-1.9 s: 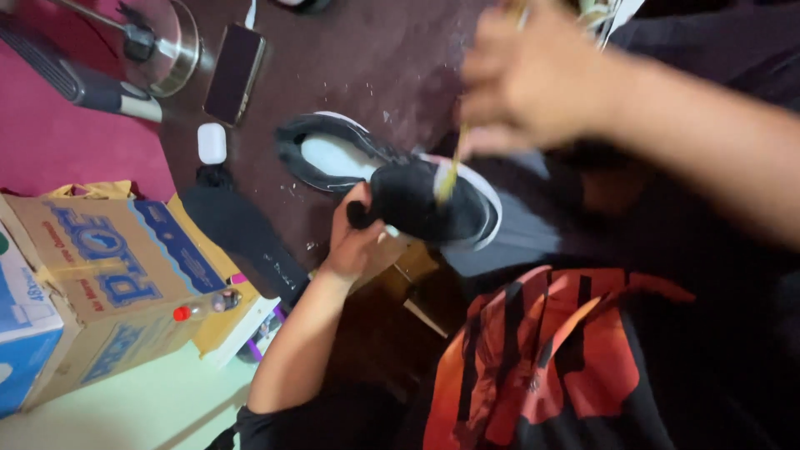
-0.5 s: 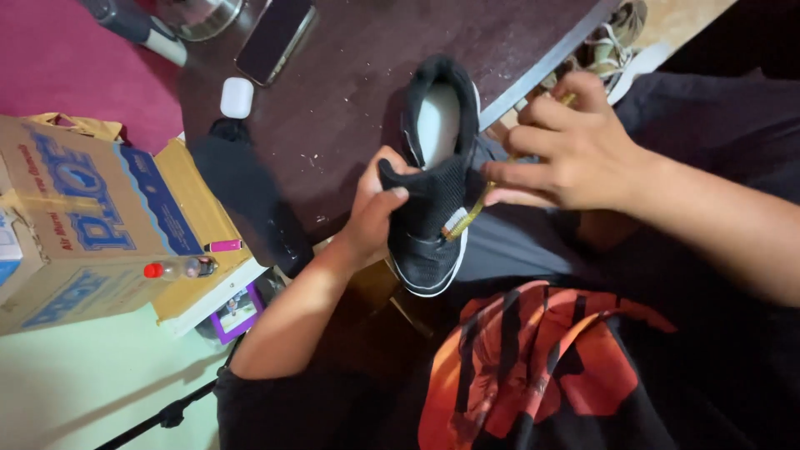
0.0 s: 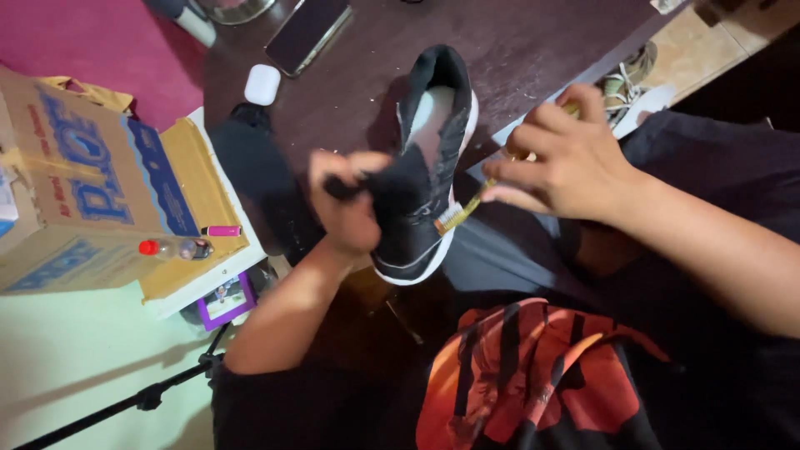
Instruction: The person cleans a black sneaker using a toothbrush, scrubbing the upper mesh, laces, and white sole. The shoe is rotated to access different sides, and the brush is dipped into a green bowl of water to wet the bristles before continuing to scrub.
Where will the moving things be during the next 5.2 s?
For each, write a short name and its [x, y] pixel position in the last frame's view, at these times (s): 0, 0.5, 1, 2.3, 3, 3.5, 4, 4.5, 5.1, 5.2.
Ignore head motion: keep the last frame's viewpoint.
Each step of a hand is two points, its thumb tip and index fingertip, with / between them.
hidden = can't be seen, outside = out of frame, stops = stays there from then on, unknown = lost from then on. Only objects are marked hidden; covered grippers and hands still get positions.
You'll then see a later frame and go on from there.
black sneaker with white sole: [422, 169] [404, 167] [393, 162] [399, 166] [399, 164] [408, 157] [407, 149] [395, 151] [375, 153] [376, 154]
yellow toothbrush: [478, 200] [458, 184] [444, 151] [466, 111] [476, 109] [501, 113] [497, 138] [475, 140] [453, 135] [442, 141]
left hand: [366, 191]/[350, 183] [395, 170]/[382, 153] [405, 158]/[389, 136] [444, 183]/[405, 124] [452, 188]/[412, 118] [446, 191]/[407, 109] [414, 173]/[388, 100] [407, 172]/[393, 116] [384, 147]/[365, 123] [372, 140]/[359, 114]
right hand: [475, 197]/[487, 165] [457, 184]/[465, 143] [446, 145]/[463, 105] [476, 107]/[483, 103] [480, 111]/[505, 104] [506, 111]/[520, 106] [512, 136]/[515, 132] [513, 145]/[490, 140] [480, 172]/[460, 141] [470, 177]/[451, 151]

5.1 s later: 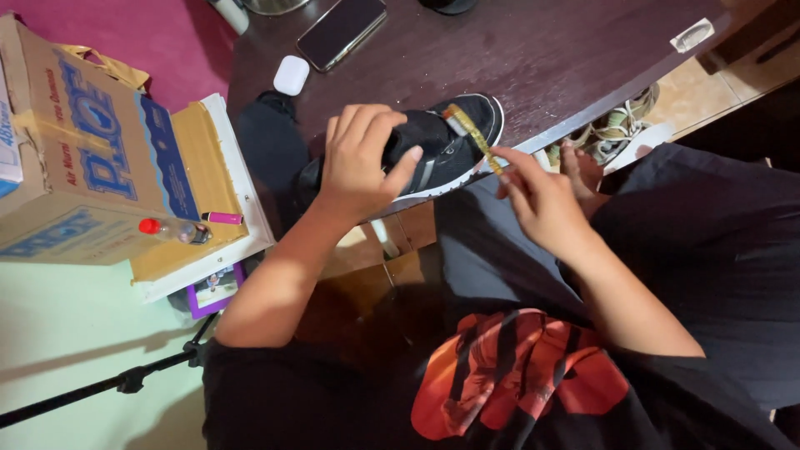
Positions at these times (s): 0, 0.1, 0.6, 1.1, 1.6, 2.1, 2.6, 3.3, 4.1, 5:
black sneaker with white sole: [410, 153] [410, 154] [409, 155] [422, 162] [429, 159] [428, 158] [431, 149] [440, 134] [448, 130] [440, 129]
yellow toothbrush: [482, 145] [471, 149] [459, 154] [495, 131] [488, 138] [472, 158] [463, 174] [466, 188] [482, 154] [457, 133]
left hand: [419, 147]/[403, 122] [408, 140]/[400, 113] [410, 149]/[410, 126] [449, 159]/[452, 138] [418, 198]/[442, 150] [434, 212]/[421, 162] [403, 223]/[412, 155] [416, 201]/[436, 164] [434, 170]/[422, 177] [431, 177]/[420, 183]
right hand: [504, 184]/[489, 151] [494, 187]/[480, 160] [476, 185]/[465, 161] [502, 161]/[498, 137] [498, 171]/[494, 148] [485, 191]/[479, 171] [476, 203]/[472, 190] [480, 214]/[476, 200] [491, 190]/[490, 176] [465, 165]/[464, 160]

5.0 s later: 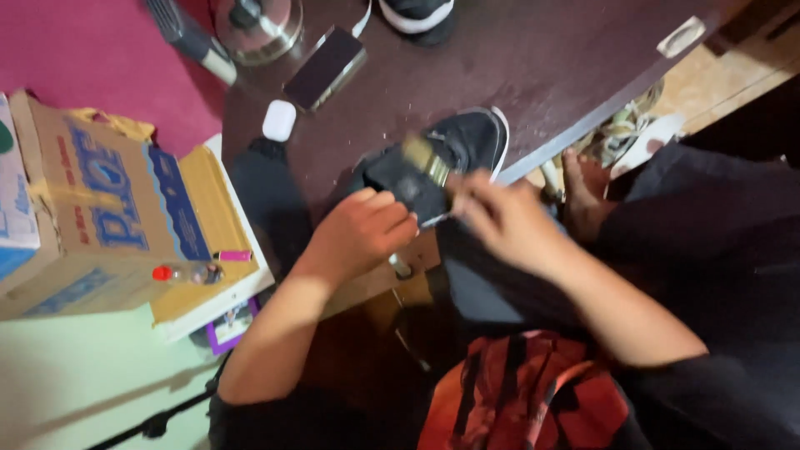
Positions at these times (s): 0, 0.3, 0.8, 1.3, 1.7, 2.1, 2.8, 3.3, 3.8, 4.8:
yellow toothbrush: [440, 172] [436, 157] [446, 167] [456, 192] [463, 153] [447, 159] [462, 146] [500, 142] [494, 159] hidden
left hand: [418, 220]/[408, 226] [419, 222]/[406, 228] [420, 232]/[402, 238] [416, 216]/[405, 224] [424, 215]/[415, 217] [423, 214]/[415, 222] [417, 212]/[411, 221] [413, 211]/[409, 221] [426, 224]/[412, 181] [417, 206]/[413, 168]
right hand: [452, 204]/[451, 199] [452, 197]/[444, 177] [460, 205]/[459, 202] [472, 220]/[466, 210] [472, 206]/[466, 192] [462, 194]/[454, 180] [492, 162]/[481, 150] [525, 164]/[511, 153] [527, 180]/[510, 164] unknown

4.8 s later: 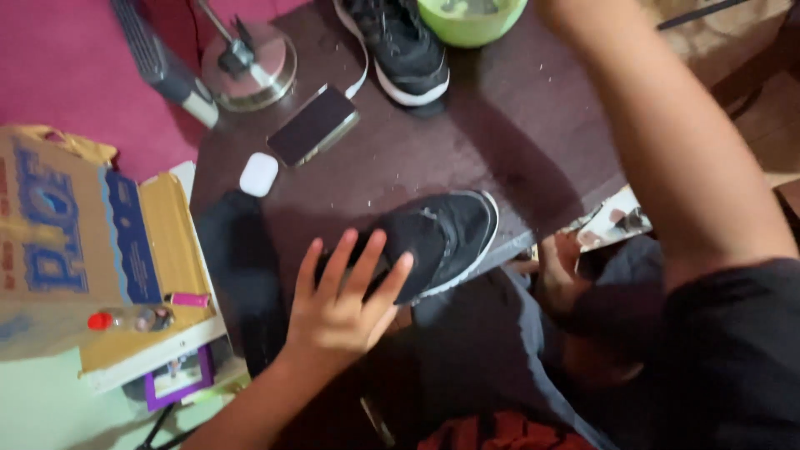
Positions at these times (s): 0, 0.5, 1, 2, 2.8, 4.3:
black sneaker with white sole: [408, 247] [408, 242] [408, 254] [417, 258] [425, 263] [421, 267]
yellow toothbrush: hidden hidden hidden [434, 255] [457, 253] [468, 283]
left hand: [406, 295]/[407, 258] [403, 294]/[411, 252] [403, 302]/[402, 261] [410, 314]/[396, 285] [420, 315]/[383, 257] [412, 310]/[403, 258]

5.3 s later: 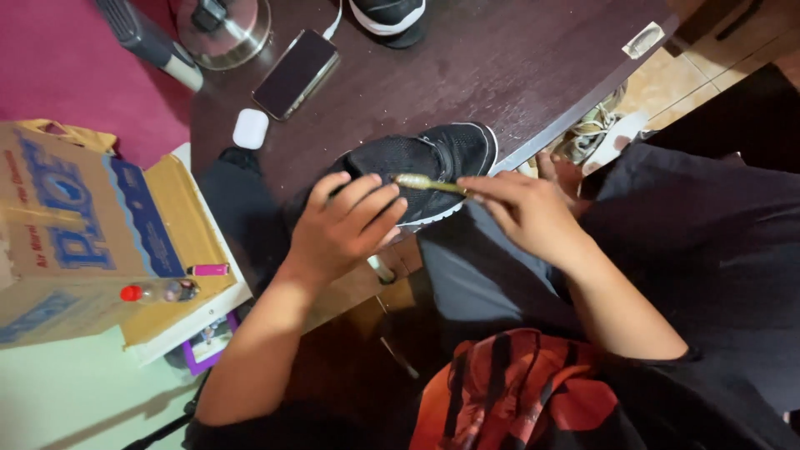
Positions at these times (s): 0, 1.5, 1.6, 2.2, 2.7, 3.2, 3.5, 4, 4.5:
black sneaker with white sole: [405, 175] [390, 181] [388, 188] [401, 178] [405, 174] stops
yellow toothbrush: [445, 186] [434, 142] [430, 176] [461, 167] [454, 182] [441, 200] [447, 192] [455, 190] [438, 213]
left hand: [400, 226]/[404, 200] [414, 217]/[414, 221] [413, 218]/[412, 221] [396, 227]/[396, 192] [402, 218]/[413, 185] [419, 220]/[415, 183] [422, 221]/[408, 186] [396, 185]/[388, 165] [407, 204]/[399, 178]
right hand: [487, 195]/[465, 180] [472, 194]/[440, 167] [476, 198]/[443, 174] [483, 198]/[466, 173] [475, 222]/[462, 186] [473, 226]/[450, 187] [474, 224]/[452, 190] [473, 224]/[459, 194] [462, 230]/[447, 206]

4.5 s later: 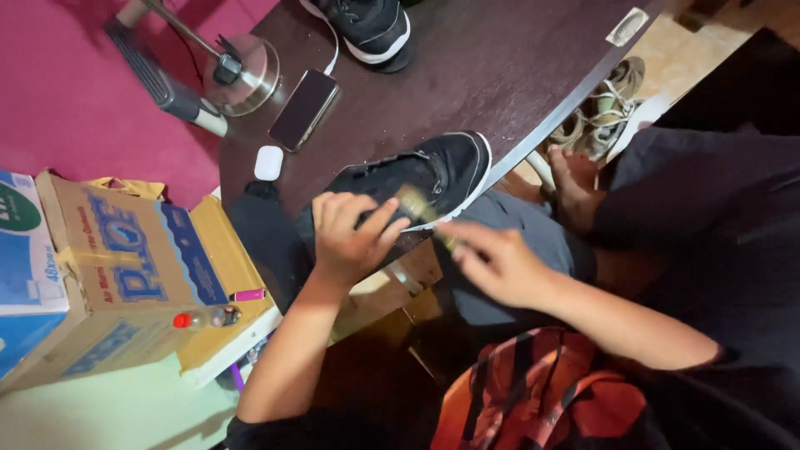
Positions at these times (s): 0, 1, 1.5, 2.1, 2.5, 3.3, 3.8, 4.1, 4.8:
black sneaker with white sole: [400, 193] [397, 193] [399, 194] [388, 198] [387, 197] [393, 199] [392, 198] [392, 203] [377, 198]
yellow toothbrush: [435, 222] [452, 179] [444, 179] [421, 183] [414, 167] [443, 209] [438, 208] [525, 115] [448, 229]
left hand: [401, 217]/[391, 195] [395, 216]/[409, 199] [406, 234]/[409, 209] [410, 231]/[414, 221] [411, 238]/[415, 223] [394, 236]/[385, 201] [401, 229]/[381, 194] [402, 222]/[388, 183] [351, 192]/[332, 152]
right hand: [459, 236]/[443, 215] [472, 209]/[456, 177] [458, 214]/[444, 183] [444, 208]/[424, 176] [429, 212]/[411, 184] [461, 236]/[448, 210] [461, 233]/[450, 209] [533, 151]/[521, 133] [466, 232]/[449, 224]

